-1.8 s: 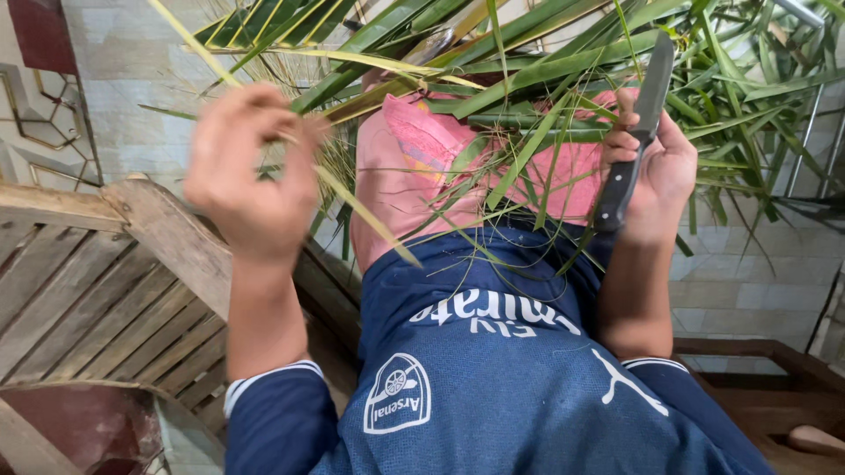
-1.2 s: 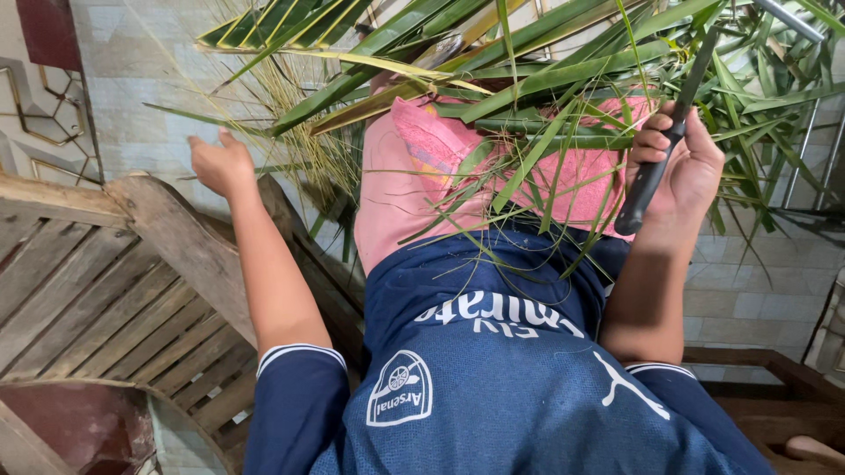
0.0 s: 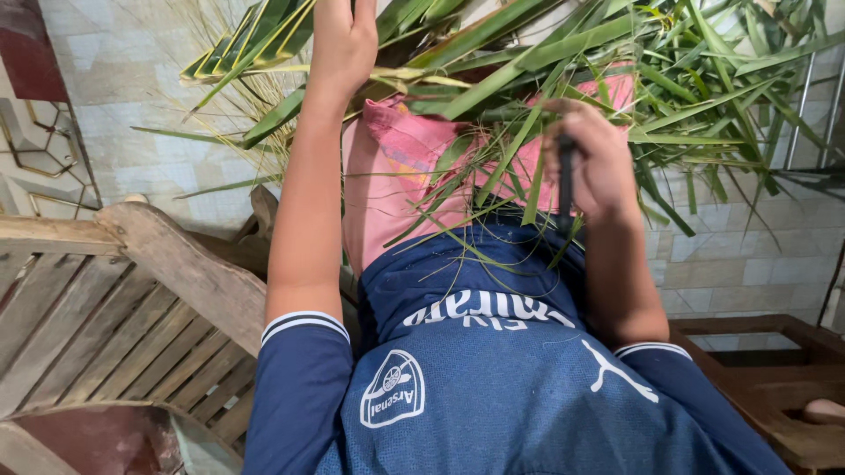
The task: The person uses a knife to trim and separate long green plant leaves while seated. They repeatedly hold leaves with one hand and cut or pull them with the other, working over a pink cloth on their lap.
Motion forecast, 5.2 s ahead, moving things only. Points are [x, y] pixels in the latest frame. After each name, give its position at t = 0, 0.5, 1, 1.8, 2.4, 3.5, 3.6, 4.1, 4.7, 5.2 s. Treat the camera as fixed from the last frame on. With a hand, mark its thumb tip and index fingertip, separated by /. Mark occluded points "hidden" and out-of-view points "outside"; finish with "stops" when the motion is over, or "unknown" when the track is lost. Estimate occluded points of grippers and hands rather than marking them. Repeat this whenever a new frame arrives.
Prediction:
black-handled knife: [566, 165] [476, 97] [472, 98] [514, 121] [518, 167] [522, 182] [524, 175] [539, 170] [533, 192] [521, 189]
long green palm leaf with midrib: hidden hidden [343, 35] [370, 40] [497, 64] [536, 88] [543, 88] [559, 92] [542, 91] [531, 99]
right hand: [561, 122]/[543, 106] [474, 120]/[475, 60] [479, 120]/[466, 75] [507, 116]/[508, 120] [506, 156]/[500, 116] [510, 162]/[514, 92] [516, 154]/[517, 85] [530, 148]/[515, 93] [522, 167]/[506, 131] [503, 188]/[494, 127]

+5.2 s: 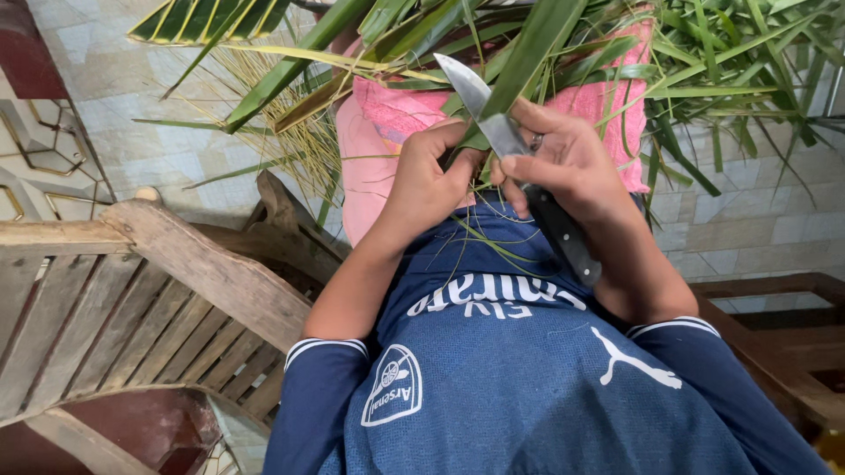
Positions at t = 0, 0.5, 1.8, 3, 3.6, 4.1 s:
black-handled knife: [519, 165] [540, 144] [512, 149] [551, 119] [518, 139] [568, 117]
long green palm leaf with midrib: [526, 63] [532, 70] [509, 80] [516, 78] [515, 65] [524, 81]
left hand: [483, 147]/[483, 160] [471, 163]/[490, 150] [454, 173]/[459, 160] [401, 146]/[424, 147] [474, 119]/[470, 123] [481, 144]/[465, 174]
right hand: [499, 165]/[487, 98] [522, 136]/[505, 92] [496, 146]/[486, 112] [532, 103]/[522, 69] [500, 127]/[485, 99] [545, 95]/[547, 82]

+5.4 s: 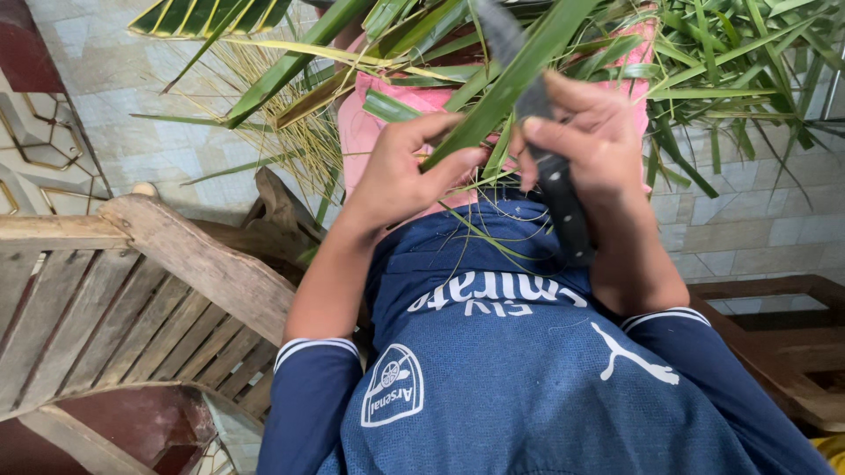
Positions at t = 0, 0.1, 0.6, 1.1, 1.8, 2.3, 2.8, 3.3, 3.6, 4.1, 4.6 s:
black-handled knife: [541, 132] [523, 145] [580, 118] [586, 117] [703, 73] [569, 105] [651, 70] [593, 87] [557, 97] [686, 57] [514, 176]
long green palm leaf with midrib: [518, 77] [514, 73] [524, 80] [542, 68] [521, 56] [542, 73] [547, 74] [453, 86] [506, 96] [526, 104] [488, 118]
left hand: [479, 153]/[487, 126] [496, 131]/[479, 162] [471, 147]/[461, 185] [484, 133]/[473, 170] [456, 144]/[456, 170] [496, 101]/[498, 106] [424, 205]/[428, 194] [352, 149]/[357, 122] [484, 141]/[498, 102] [425, 188]/[437, 169] [459, 141]/[467, 156]
right hand: [522, 125]/[508, 79] [506, 137]/[503, 129] [559, 101]/[544, 67] [563, 98]/[576, 90] outside [532, 79]/[541, 95] outside/[673, 11] unknown

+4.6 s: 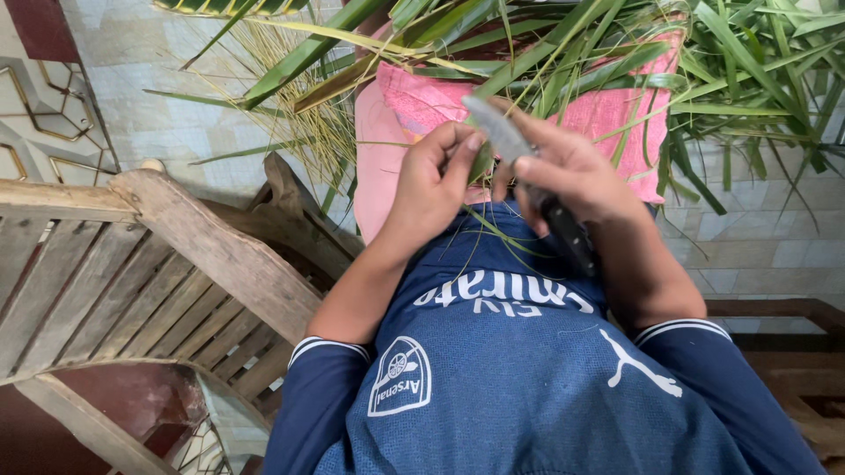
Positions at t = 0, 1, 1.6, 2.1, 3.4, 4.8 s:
black-handled knife: [531, 178] [562, 143] [550, 155] [543, 152] [532, 156] [542, 143]
long green palm leaf with midrib: [508, 119] [520, 123] [521, 127] [507, 134] [500, 147] [505, 143]
left hand: [477, 140]/[484, 156] [450, 183]/[454, 186] [466, 182]/[470, 182] [443, 199]/[451, 191] [442, 198]/[459, 198] [452, 196]/[456, 198]
right hand: [520, 167]/[493, 100] [554, 128]/[523, 105] [538, 138]/[519, 123] [526, 141]/[531, 153] [519, 140]/[505, 91] [529, 126]/[508, 113]

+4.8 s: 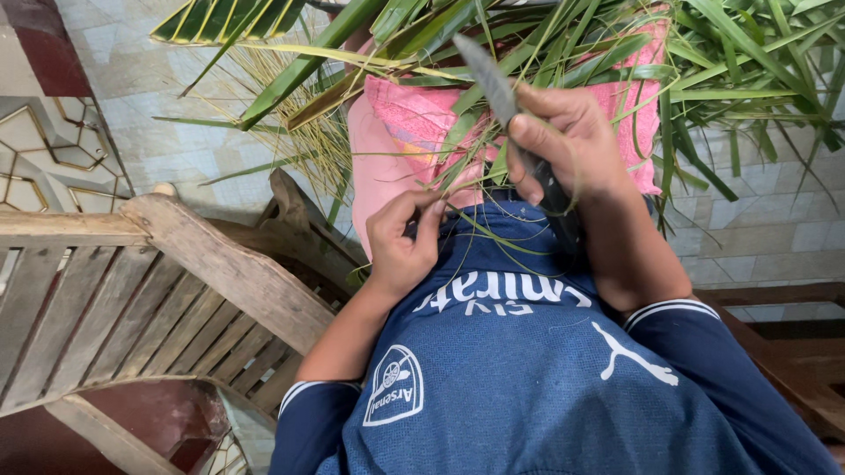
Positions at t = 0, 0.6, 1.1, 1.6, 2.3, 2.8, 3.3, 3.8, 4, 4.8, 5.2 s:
black-handled knife: [523, 142] [514, 151] [508, 157] [555, 117] [599, 101] [547, 115] [760, 23] [489, 204] [495, 186] [501, 190] [514, 170]
long green palm leaf with midrib: [488, 145] [488, 144] [493, 144] [500, 142] [499, 134] [506, 131] [530, 111] [474, 179] [472, 162] stops
left hand: [441, 200]/[446, 202] [457, 180]/[459, 181] [474, 176]/[472, 168] [437, 223]/[440, 226] [426, 229]/[431, 236] [462, 180]/[468, 172] [416, 192]/[421, 188] [450, 177]/[454, 196] [452, 180]/[457, 191] [461, 180]/[459, 178] [439, 209]/[441, 211]
right hand: [509, 127]/[488, 116] [500, 138]/[482, 111] [494, 154]/[471, 142] [545, 105]/[516, 71] [613, 28]/[599, 19] [519, 103]/[517, 110] outside [475, 193]/[453, 155] [487, 177]/[472, 156] [486, 172]/[502, 193] [501, 159]/[500, 163]

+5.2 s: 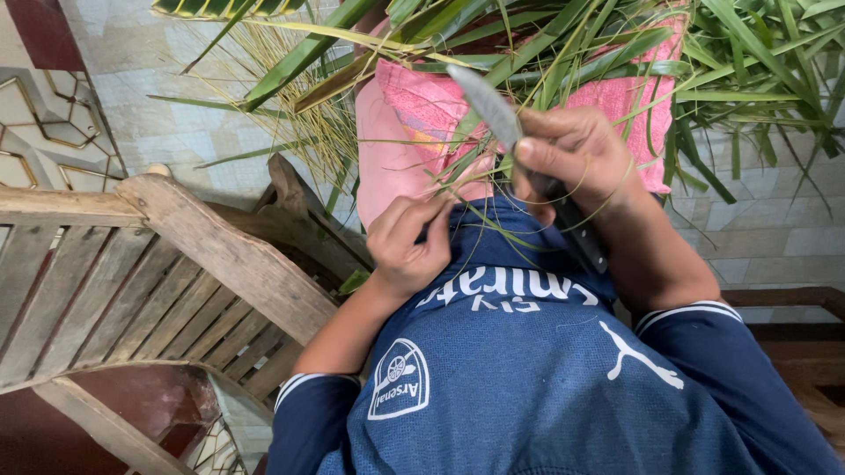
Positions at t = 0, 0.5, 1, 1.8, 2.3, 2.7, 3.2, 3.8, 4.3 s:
black-handled knife: [531, 161] [546, 148] [538, 161] [705, 98] [711, 51] [736, 47] [532, 168] [604, 97] [538, 181]
long green palm leaf with midrib: [491, 152] [494, 144] [492, 152] [512, 126] [521, 119] [461, 164] [371, 92] [534, 116] [501, 87]
left hand: [449, 199]/[451, 201] [444, 207]/[437, 196] [457, 188]/[462, 186] [372, 187]/[372, 185] [422, 189]/[433, 183] [375, 196]/[377, 209] [344, 109]/[349, 111] [493, 187]/[499, 160] [494, 144]/[495, 148]
right hand: [517, 149]/[516, 153] [538, 139]/[522, 121] [522, 153]/[507, 130] [706, 22]/[718, 40] outside outside [520, 172]/[497, 176] [585, 84]/[574, 86] [524, 162]/[498, 93]

